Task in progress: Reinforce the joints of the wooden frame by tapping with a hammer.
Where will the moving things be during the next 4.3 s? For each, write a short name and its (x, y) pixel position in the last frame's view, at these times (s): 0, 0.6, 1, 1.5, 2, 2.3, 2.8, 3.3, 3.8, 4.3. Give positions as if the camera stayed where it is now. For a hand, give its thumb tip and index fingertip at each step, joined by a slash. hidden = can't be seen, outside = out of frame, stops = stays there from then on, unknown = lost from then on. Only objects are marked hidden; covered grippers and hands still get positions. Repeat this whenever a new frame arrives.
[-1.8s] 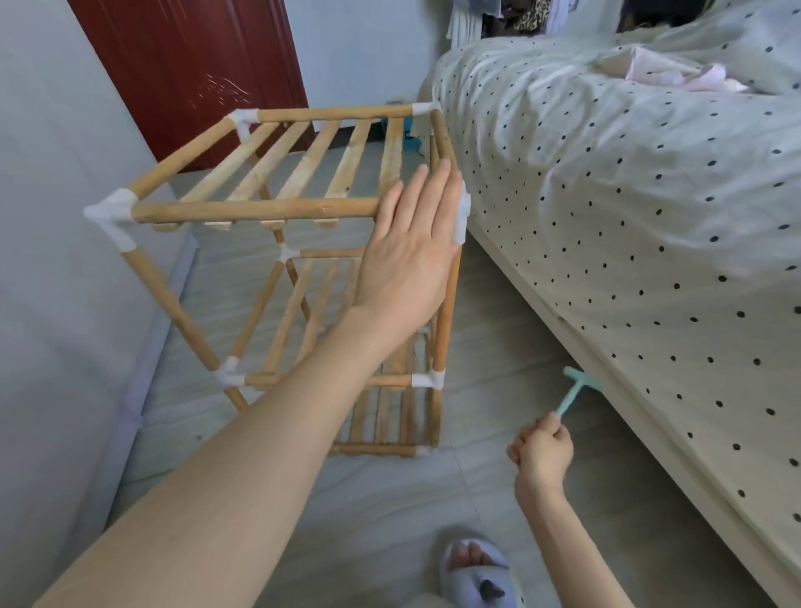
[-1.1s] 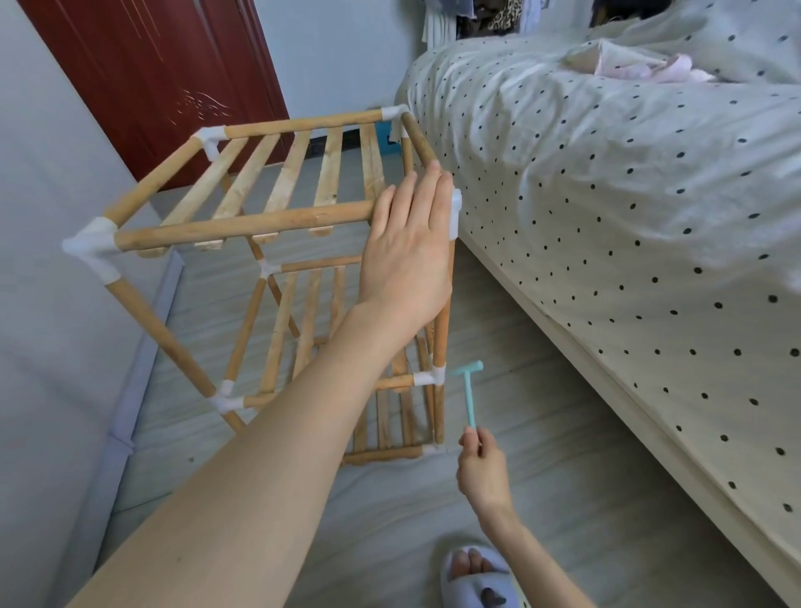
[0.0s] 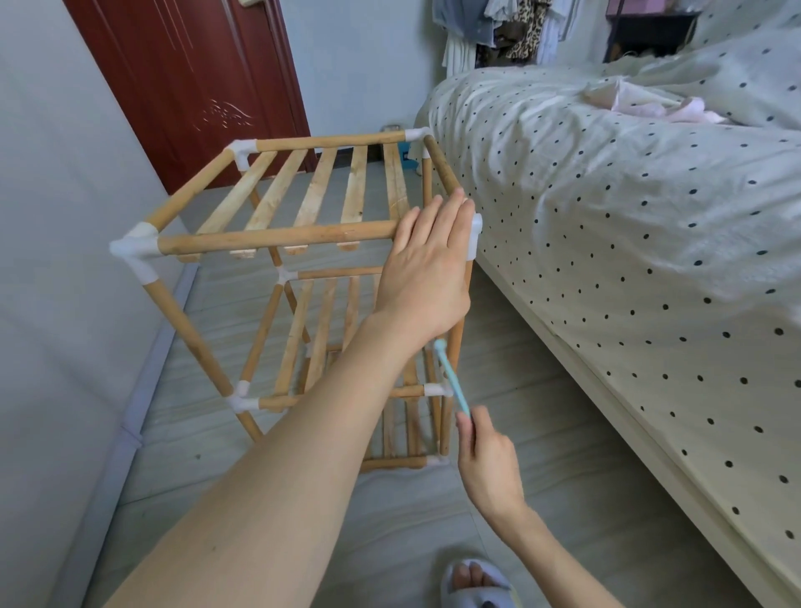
three-tier wooden slatted rack: (348, 301) (346, 300) (348, 297) (333, 303) (323, 340) (339, 376) (280, 343) (219, 338) (103, 395) (92, 414)
small teal hammer: (452, 376) (458, 435) (476, 386) (460, 368) (400, 284) (371, 287) (263, 292) (109, 397) outside (163, 449)
left hand: (449, 262)/(466, 184) (446, 264)/(466, 185) (445, 272)/(465, 192) (407, 249)/(432, 182) (129, 237)/(101, 232) (124, 359)/(119, 356) (57, 445)/(60, 449) (103, 545)/(112, 532) outside outside
right hand: (457, 417)/(461, 433) (471, 463)/(478, 476) (462, 411)/(453, 397) (439, 400)/(447, 409) (403, 311)/(406, 299) (380, 317)/(379, 301) (286, 308)/(284, 293) (145, 375)/(136, 368) (32, 501)/(10, 498) (200, 423)/(179, 416)

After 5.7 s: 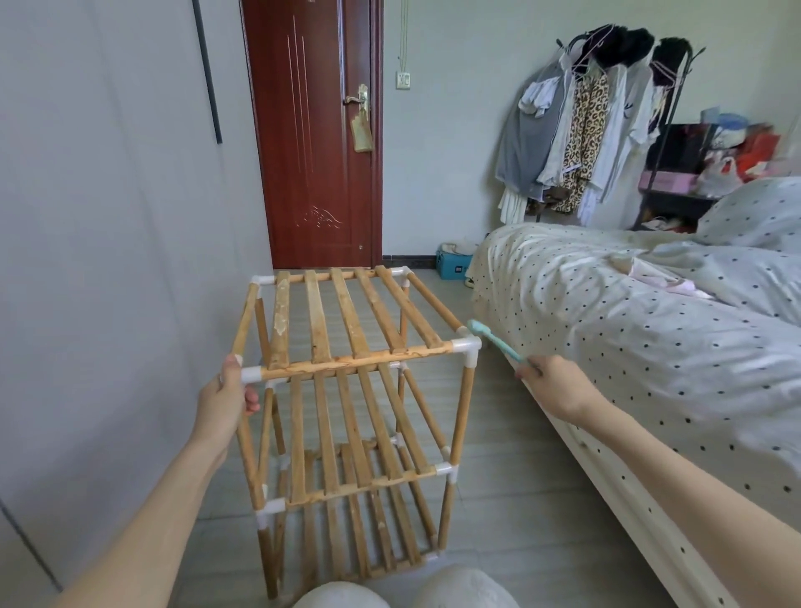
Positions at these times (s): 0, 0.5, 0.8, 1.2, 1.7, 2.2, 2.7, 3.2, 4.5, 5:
three-tier wooden slatted rack: (357, 420) (356, 420) (354, 419) (355, 419) (357, 419) (358, 419) (353, 421) (385, 412) (398, 411) (395, 415)
small teal hammer: (501, 345) (551, 277) (579, 263) (497, 349) (597, 252) (503, 337) (449, 302) (480, 295) (566, 282) (528, 361)
left hand: (232, 355)/(258, 378) (241, 361)/(243, 339) (270, 402)/(261, 362) (267, 413)/(260, 367) (269, 416)/(262, 369) (269, 416)/(261, 367) (239, 395)/(238, 357) (329, 401)/(359, 376) (383, 390)/(399, 341) (393, 393)/(402, 340)
right hand: (521, 359)/(524, 373) (543, 323)/(533, 337) (552, 312)/(537, 327) (521, 356)/(522, 380) (566, 301)/(555, 326) (520, 356)/(517, 383) (452, 336)/(434, 353) (477, 315)/(460, 331) (583, 307)/(574, 329) (547, 377)/(557, 398)

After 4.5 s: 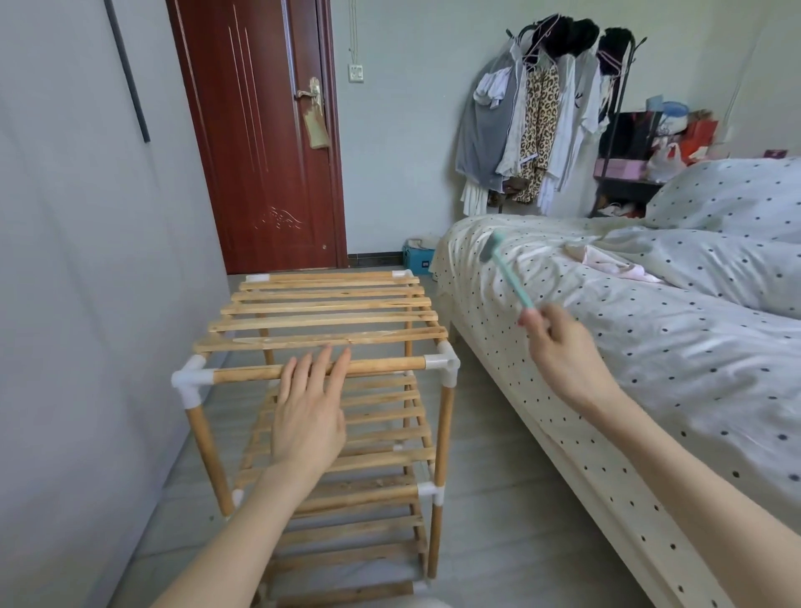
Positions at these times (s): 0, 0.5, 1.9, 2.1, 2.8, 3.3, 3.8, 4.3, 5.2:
three-tier wooden slatted rack: (344, 426) (341, 430) (339, 430) (339, 430) (339, 430) (339, 430) (340, 430) (337, 424) (372, 420)
small teal hammer: (511, 276) (478, 361) (485, 332) (474, 360) (514, 305) (476, 357) (433, 327) (371, 364) (423, 329)
left hand: (327, 404)/(342, 350) (338, 406)/(345, 348) (335, 412)/(342, 355) (337, 412)/(342, 356) (337, 412)/(342, 355) (336, 413)/(341, 357) (314, 401)/(332, 350) (230, 400)/(235, 366) (331, 395)/(353, 340)
right hand: (528, 302)/(522, 325) (497, 378)/(509, 398) (510, 355)/(513, 380) (501, 373)/(515, 388) (535, 336)/(541, 356) (508, 364)/(521, 385) (455, 357)/(463, 383) (398, 385)/(400, 384) (460, 345)/(465, 370)

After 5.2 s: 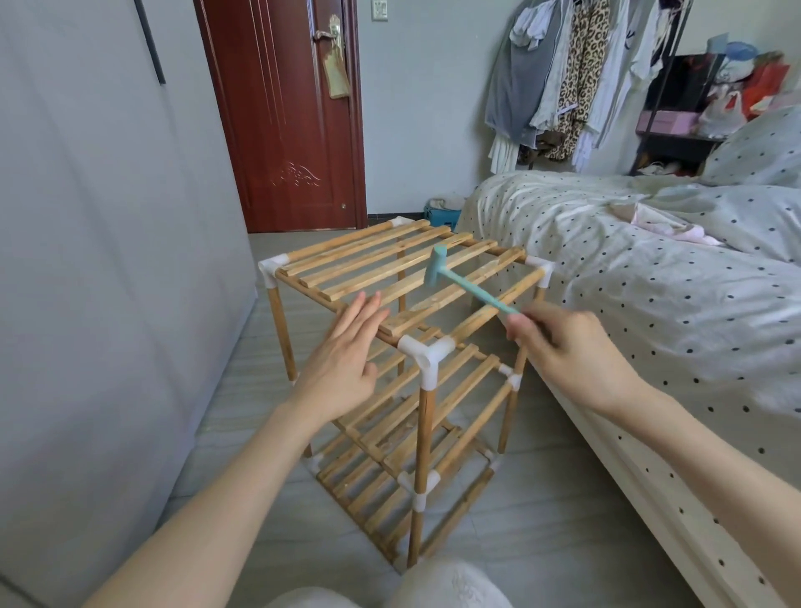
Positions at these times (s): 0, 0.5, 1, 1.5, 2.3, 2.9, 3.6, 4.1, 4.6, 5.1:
three-tier wooden slatted rack: (407, 382) (408, 383) (406, 383) (405, 384) (404, 382) (395, 391) (393, 392) (393, 394) (394, 390) (399, 390)
small teal hammer: (469, 287) (463, 360) (478, 371) (483, 363) (430, 311) (549, 267) (685, 231) (568, 328) (320, 309) (307, 336)
left hand: (364, 356)/(387, 299) (365, 355)/(387, 298) (363, 355)/(388, 299) (361, 356)/(386, 301) (365, 321)/(356, 303) (473, 315)/(433, 306) (400, 350)/(390, 308) (400, 353)/(392, 300) (283, 387)/(269, 372) (292, 390)/(293, 389)
right hand: (511, 306)/(515, 333) (498, 380)/(505, 403) (509, 390)/(519, 414) (517, 371)/(532, 399) (447, 339)/(450, 319) (554, 295)/(548, 330) (645, 292)/(632, 326) (577, 358)/(583, 393) (355, 327)/(373, 359) (326, 342)/(339, 369)

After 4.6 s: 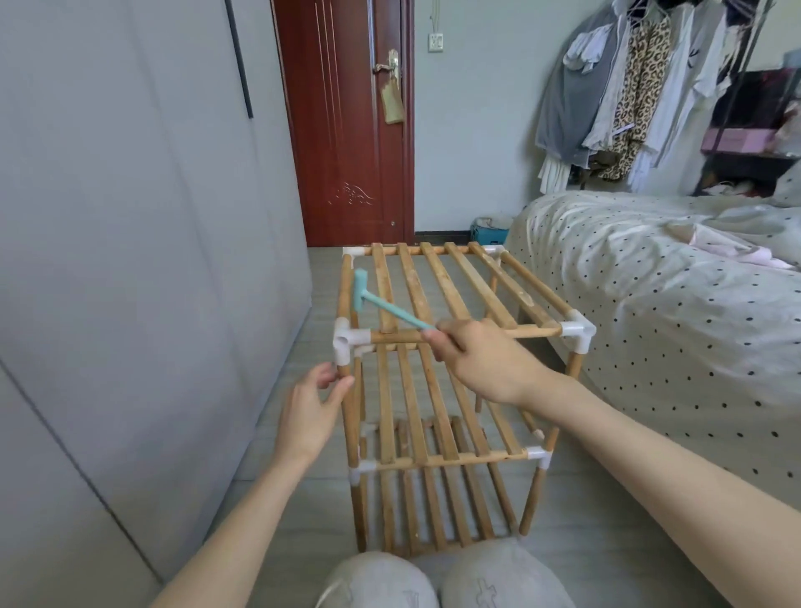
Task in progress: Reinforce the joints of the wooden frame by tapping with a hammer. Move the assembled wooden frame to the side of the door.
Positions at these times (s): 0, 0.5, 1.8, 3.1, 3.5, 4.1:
three-tier wooden slatted rack: (441, 395) (446, 395) (437, 398) (437, 398) (442, 391) (437, 376)
small teal hammer: (390, 308) (377, 332) (249, 481) hidden (200, 606) (200, 606)
left hand: (349, 378)/(336, 364) (355, 382)/(357, 381) (251, 476)/(257, 479) (255, 513)/(260, 507) (323, 319)/(321, 310) (350, 256)/(348, 291)
right hand: (421, 324)/(435, 353) (394, 337)/(402, 363) (258, 495)/(274, 500) (347, 505)/(354, 526) (458, 313)/(450, 319) (511, 259)/(520, 280)

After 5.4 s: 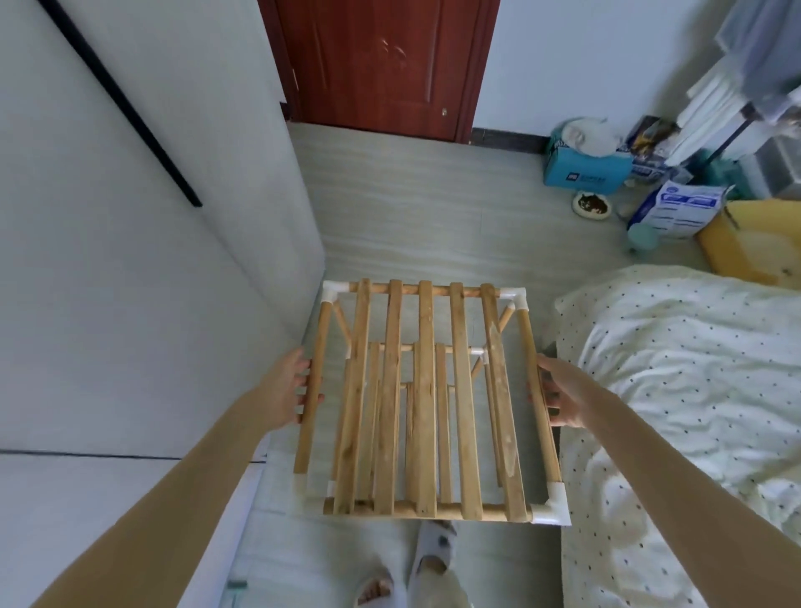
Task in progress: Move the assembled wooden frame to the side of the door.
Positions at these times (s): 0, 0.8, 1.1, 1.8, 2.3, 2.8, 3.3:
three-tier wooden slatted rack: (423, 407) (421, 158) (403, 107) (320, 28) (270, 41) (259, 68) (258, 74)
left hand: (308, 348)/(328, 369) (332, 68)/(348, 82) (330, 19)/(333, 22) outside outside (209, 42)/(217, 42) (213, 49)/(220, 47)
right hand: (526, 361)/(527, 379) (489, 49)/(488, 68) outside/(458, 13) outside outside (245, 1)/(252, 11) (245, 11)/(252, 23)

